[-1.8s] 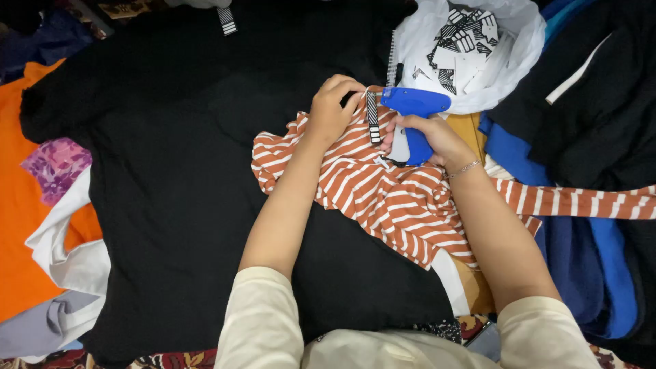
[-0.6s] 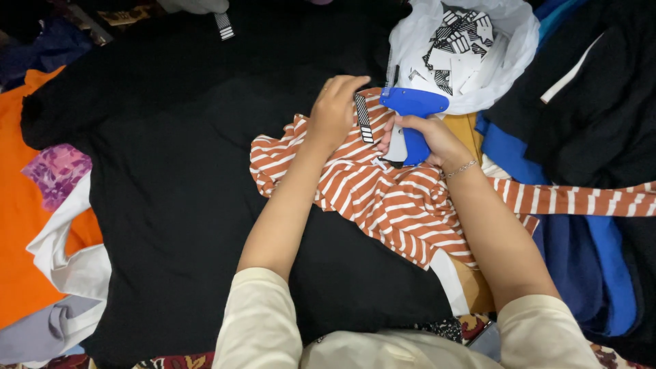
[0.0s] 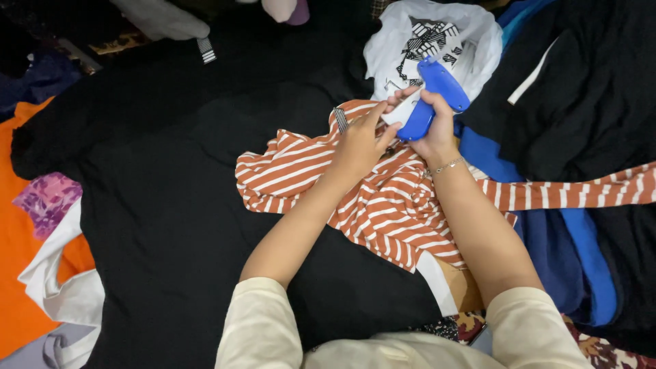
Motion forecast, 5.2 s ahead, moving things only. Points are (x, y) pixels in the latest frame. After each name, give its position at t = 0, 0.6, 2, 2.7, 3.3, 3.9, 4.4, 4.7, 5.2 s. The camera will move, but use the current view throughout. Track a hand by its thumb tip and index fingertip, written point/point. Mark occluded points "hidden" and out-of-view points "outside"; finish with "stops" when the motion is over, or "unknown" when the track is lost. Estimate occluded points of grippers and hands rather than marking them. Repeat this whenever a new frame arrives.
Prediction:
rust and white striped long-sleeve shirt: (379, 197) (379, 197) (379, 197) (370, 187) (376, 189) (373, 190) (337, 174) (279, 179) (257, 186)
blue tagging gun: (434, 94) (464, 66) (432, 65) stops
left hand: (400, 126)/(386, 103) (425, 86)/(422, 80) (392, 78)/(392, 66) (299, 112)/(301, 108) (292, 146)/(276, 153) (300, 182)/(303, 169) (265, 154)/(262, 130) (180, 152)/(186, 144) (161, 158)/(164, 143)
right hand: (420, 91)/(403, 90) (452, 66)/(450, 62) (439, 87)/(433, 82) (377, 128)/(383, 112) (385, 140)/(394, 137) (392, 175)/(385, 153) (335, 147)/(332, 127) (268, 145)/(264, 125) (235, 135)/(235, 116)

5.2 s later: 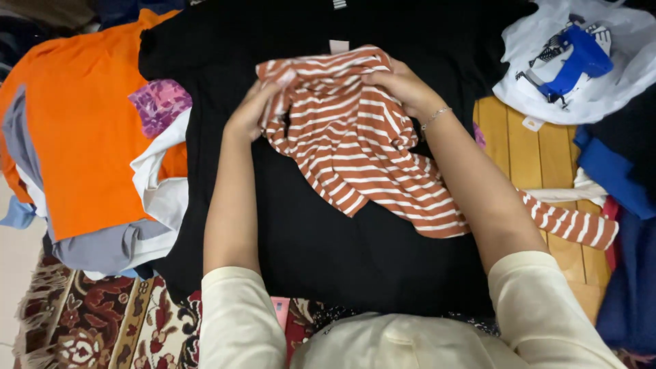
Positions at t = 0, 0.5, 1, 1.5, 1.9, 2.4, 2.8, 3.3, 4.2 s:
rust and white striped long-sleeve shirt: (354, 138) (349, 124) (357, 133) (372, 102) (372, 108) (364, 103) (363, 116) (363, 117) (370, 112)
left hand: (283, 84)/(284, 71) (240, 62)/(248, 38) (254, 58)/(255, 53) outside (255, 26)/(244, 7) (255, 7)/outside (277, 22)/(275, 13) (296, 13)/outside (241, 47)/(236, 64)
right hand: (361, 79)/(360, 61) (401, 25)/(407, 17) (415, 37)/(419, 25) outside (395, 1)/outside outside (376, 12)/outside (376, 15)/outside (381, 56)/(385, 39)

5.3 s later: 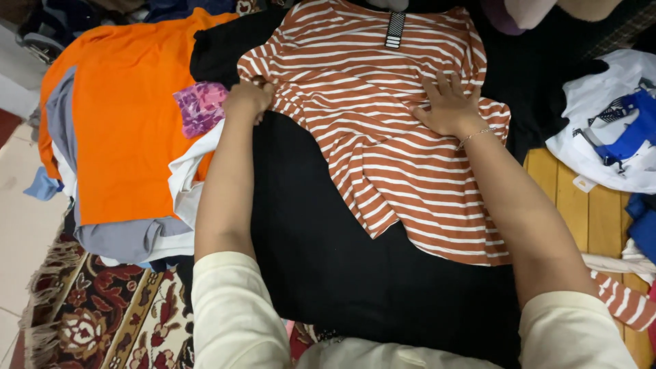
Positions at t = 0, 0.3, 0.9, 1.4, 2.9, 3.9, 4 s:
rust and white striped long-sleeve shirt: (395, 128) (396, 130) (400, 125) (398, 124) (379, 128) stops
left hand: (270, 83)/(254, 100) (248, 80)/(256, 87) (257, 84)/(239, 89) (292, 109)/(286, 115) (276, 86)/(239, 68) (452, 106)/(463, 88) (448, 109)/(456, 101)
right hand: (409, 106)/(424, 78) (408, 107)/(423, 79) (314, 128)/(312, 104) (317, 124)/(324, 120) (356, 85)/(353, 83) (466, 87)/(466, 90) (482, 84)/(479, 89)

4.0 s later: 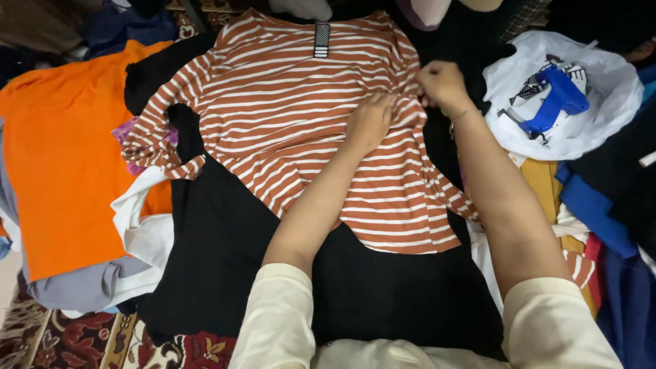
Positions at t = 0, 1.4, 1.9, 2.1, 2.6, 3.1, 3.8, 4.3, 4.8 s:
left hand: (389, 105)/(396, 96) (381, 61)/(385, 47) (385, 71)/(382, 51) (386, 74)/(386, 52) (403, 89)/(400, 78) (395, 117)/(392, 99) (347, 174)/(342, 145) (294, 168)/(297, 158) (229, 156)/(217, 150)
right hand: (419, 76)/(416, 82) (417, 32)/(411, 37) (394, 37)/(396, 39) (405, 19)/(409, 33) (380, 50)/(389, 27) (371, 92)/(382, 77) (372, 156)/(390, 117) (390, 181)/(395, 143) (397, 190)/(414, 140)

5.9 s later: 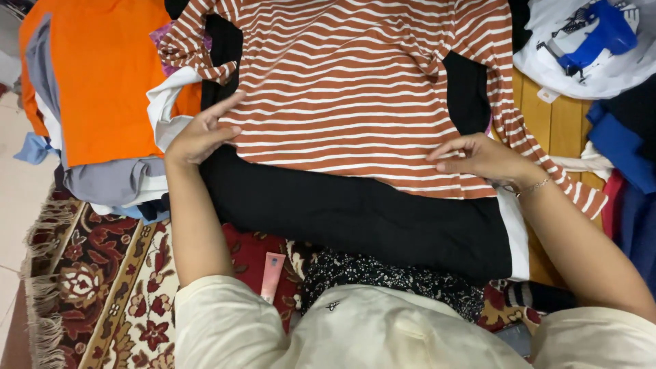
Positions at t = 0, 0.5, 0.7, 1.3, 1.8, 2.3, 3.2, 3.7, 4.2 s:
rust and white striped long-sleeve shirt: (348, 62) (344, 93) (341, 99) (348, 98) (340, 97) (333, 100) (336, 101) (339, 95) (348, 83)
left hand: (241, 129)/(240, 90) (198, 142)/(196, 127) (196, 164)/(194, 138) (303, 97)/(294, 71) (450, 43)/(467, 24) (468, 46)/(473, 17) (518, 55)/(515, 37) (527, 61)/(514, 38) (492, 58)/(495, 23)
right hand: (434, 170)/(426, 155) (465, 236)/(437, 226) (467, 255)/(433, 242) (466, 111)/(457, 105) (493, 51)/(483, 44) (566, 35)/(557, 19) (515, 157)/(507, 139) (476, 209)/(463, 203) (470, 147)/(460, 132)

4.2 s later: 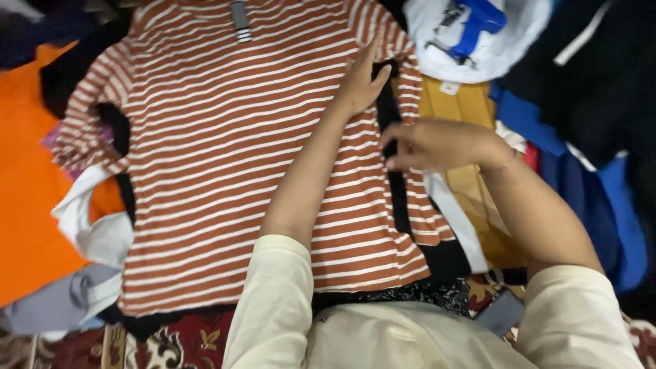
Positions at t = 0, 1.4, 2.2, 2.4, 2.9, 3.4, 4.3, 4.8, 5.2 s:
left hand: (389, 65)/(381, 33) (235, 37)/(211, 25) (179, 56)/(159, 44) (187, 82)/(203, 89) (196, 95)/(172, 80) (241, 139)/(230, 115) (295, 200)/(282, 159) (258, 175)/(230, 149) (188, 148)/(159, 131)
right hand: (390, 167)/(379, 152) (277, 12)/outside (291, 20)/outside (278, 37)/(299, 13) (294, 63)/(317, 36) (288, 115)/(287, 87) (296, 198)/(285, 163) (258, 185)/(241, 156) (199, 171)/(190, 148)

